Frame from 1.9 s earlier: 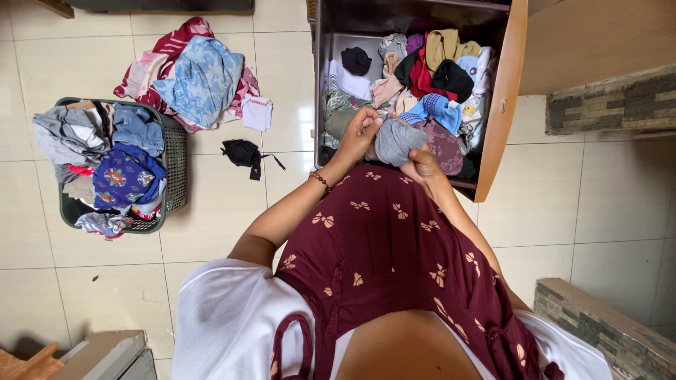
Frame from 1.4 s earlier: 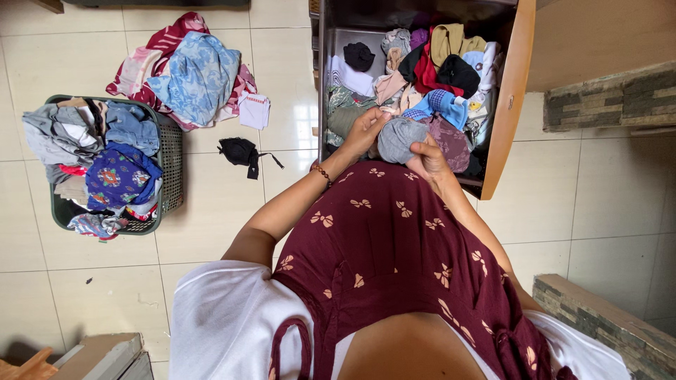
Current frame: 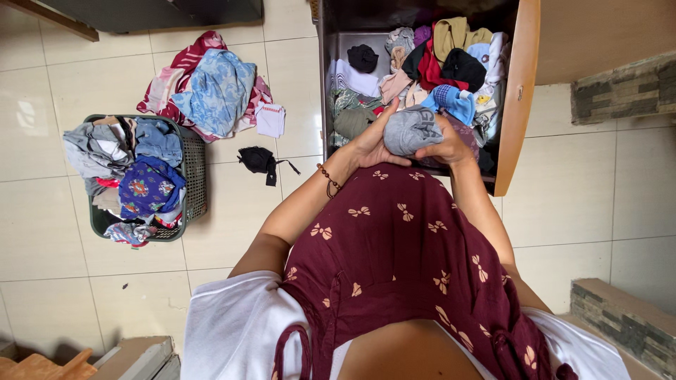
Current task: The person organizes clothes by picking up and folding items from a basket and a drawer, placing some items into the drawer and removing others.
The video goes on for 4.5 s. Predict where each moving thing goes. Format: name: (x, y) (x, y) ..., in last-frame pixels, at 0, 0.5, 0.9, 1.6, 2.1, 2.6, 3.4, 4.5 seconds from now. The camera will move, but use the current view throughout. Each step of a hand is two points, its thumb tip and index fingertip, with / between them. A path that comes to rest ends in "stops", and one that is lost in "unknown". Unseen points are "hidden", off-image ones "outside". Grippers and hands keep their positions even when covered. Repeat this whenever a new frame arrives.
grey rolled garment: (412, 131) (409, 102) (406, 95) (391, 100) (416, 77) (380, 51) (362, 40) (362, 40)
folded lavender-white garment: (357, 79) (357, 79) (357, 79) (357, 79) (357, 79) (357, 79) (357, 79) (446, 52)
black rolled garment: (362, 58) (362, 58) (362, 58) (362, 58) (361, 55) (362, 64) (369, 62) (385, 59)
left hand: (393, 99)/(423, 120) (416, 111)/(398, 88) (416, 98)/(398, 72) (378, 73)/(373, 77) (367, 76)/(363, 43) (361, 71)/(362, 62) (352, 74)/(355, 46) (366, 104)/(373, 88)
right hand: (418, 156)/(409, 116) (425, 102)/(428, 73) (417, 77)/(418, 81) (386, 69)/(389, 73) (416, 46)/(414, 49) (372, 21)/(374, 27) (377, 48)/(374, 42) (448, 53)/(449, 45)

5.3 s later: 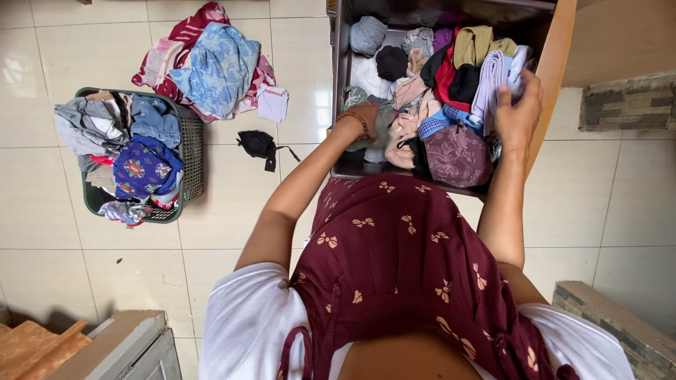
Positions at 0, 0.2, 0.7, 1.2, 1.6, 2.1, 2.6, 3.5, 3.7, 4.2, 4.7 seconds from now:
folded lavender-white garment: (490, 87) (495, 69) stops
olive green rolled garment: (382, 122) (388, 107) (381, 103) (395, 52) (360, 64) (351, 53) (355, 65) stops
black rolled garment: (391, 62) (391, 62) (391, 62) (391, 62) (391, 62) (391, 62) (381, 52) (383, 42) stops
pale pinkish-white underwear: hidden hidden hidden hidden hidden hidden hidden (391, 78) (389, 82) (415, 60) (416, 145)
left hand: (370, 142)/(371, 118) (390, 120)/(392, 93) (388, 112)/(390, 110) (382, 78)/(368, 76) (385, 94)/(374, 83) (383, 107)/(374, 93) (385, 109)/(371, 84) (376, 115)/(375, 93) (374, 116)/(373, 95) (400, 108)/(391, 79) (413, 122)/(424, 85)
right hand: (505, 88)/(525, 71) (450, 86)/(472, 58) (383, 122)/(386, 87) (386, 61)/(403, 35) (357, 69)/(372, 43) (340, 65)/(363, 36) (380, 63)/(381, 31) (401, 86)/(388, 65) (391, 96)/(394, 81) (435, 62)/(431, 54) (440, 103)/(446, 98)

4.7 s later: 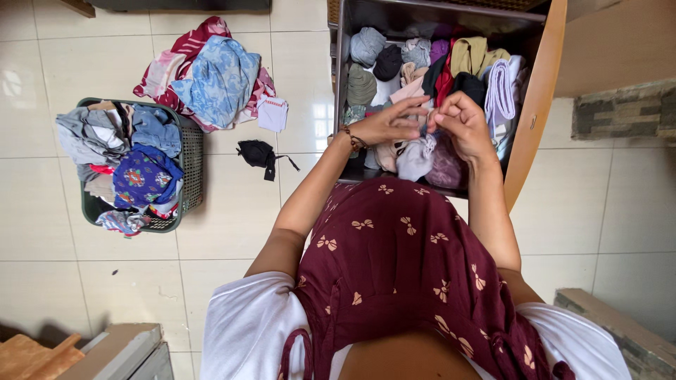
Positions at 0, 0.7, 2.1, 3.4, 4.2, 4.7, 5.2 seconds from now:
pale pinkish-white underwear: (416, 156) (394, 157) (407, 116) (435, 125) (442, 112) (445, 105) (437, 94)
left hand: (414, 135)/(425, 99) (389, 166)/(382, 152) (388, 123)/(387, 114) (363, 93)/(364, 91) (328, 36)/(367, 29) (397, 104)/(405, 70) (381, 89)/(394, 61)
right hand: (440, 117)/(446, 112) (458, 112)/(456, 111) (424, 104)/(422, 95) (554, 127)/(521, 137) (550, 89)/(545, 87) (516, 94)/(512, 94) (519, 93)/(514, 93)

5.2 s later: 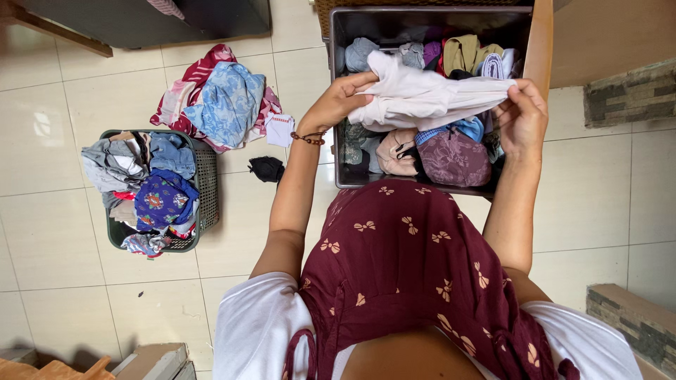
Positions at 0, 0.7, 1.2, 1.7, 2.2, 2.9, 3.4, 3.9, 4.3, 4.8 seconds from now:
pale pinkish-white underwear: (428, 98) (426, 119) (408, 100) (412, 88) (437, 94) (368, 104) (352, 108) (317, 102) (314, 106) (313, 112)
left hand: (372, 99)/(383, 71) (418, 119)/(425, 73) (352, 82)/(363, 73) (290, 66)/(292, 65) (340, 103)/(336, 100) (271, 72)/(263, 65) (271, 65)/(279, 65) (254, 73)/(302, 62) (258, 84)/(305, 71) (312, 118)/(301, 78)
right hand: (512, 89)/(507, 90) (439, 105)/(435, 100) (472, 83)/(470, 73) (528, 79)/(531, 69) (522, 48)/(524, 40) (474, 118)/(467, 108) (432, 162)/(432, 132) (367, 183)/(365, 175) (355, 200)/(353, 196) (355, 209)/(341, 201)

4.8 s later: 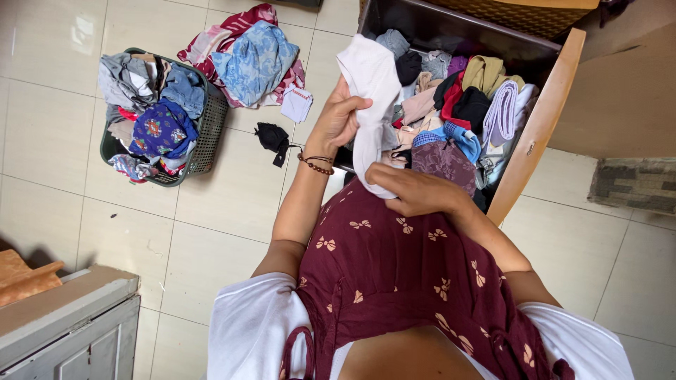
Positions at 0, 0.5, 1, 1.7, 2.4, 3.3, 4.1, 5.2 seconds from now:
pale pinkish-white underwear: (372, 97) (404, 154) (408, 151) (417, 125) (403, 141) (404, 146) (421, 146) (411, 129)
left hand: (367, 103)/(365, 62) (398, 147)/(422, 127) (408, 141)/(422, 137) (376, 117)/(390, 96) (372, 120)/(375, 112) (359, 126)/(369, 126) (416, 148)/(411, 140) (414, 134)/(419, 118)
right hand: (387, 202)/(376, 191) (417, 161)/(414, 142) (429, 138)/(441, 118) (449, 127)/(451, 118) (426, 147)/(427, 137) (432, 137)/(436, 131) (439, 128)/(452, 135) (415, 150)/(417, 128)

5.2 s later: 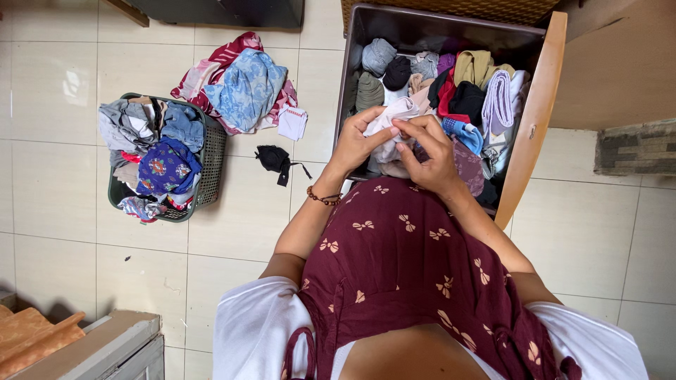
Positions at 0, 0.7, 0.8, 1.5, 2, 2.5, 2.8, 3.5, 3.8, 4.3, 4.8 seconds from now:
pale pinkish-white underwear: (392, 127) (411, 132) (416, 128) (390, 115) (412, 113) (456, 119) (466, 111) (431, 124) (415, 130) (396, 128) (399, 118)
left hand: (396, 131)/(399, 115) (411, 132)/(404, 125) (415, 140)/(412, 122) (390, 91)/(386, 75) (369, 96)/(355, 88) (430, 160)/(430, 140) (432, 150)/(445, 131) (402, 134)/(399, 126) (396, 131)/(392, 125) (387, 123)/(386, 122) (390, 117)/(385, 126)
right hand: (399, 146)/(397, 124) (415, 131)/(429, 129) (414, 133)/(428, 127) (382, 156)/(377, 135) (439, 139)/(444, 98) (445, 138)/(476, 95) (468, 123)/(500, 76) (455, 112)/(487, 77) (425, 121)/(452, 112) (404, 158)/(400, 117) (403, 124)/(403, 118)

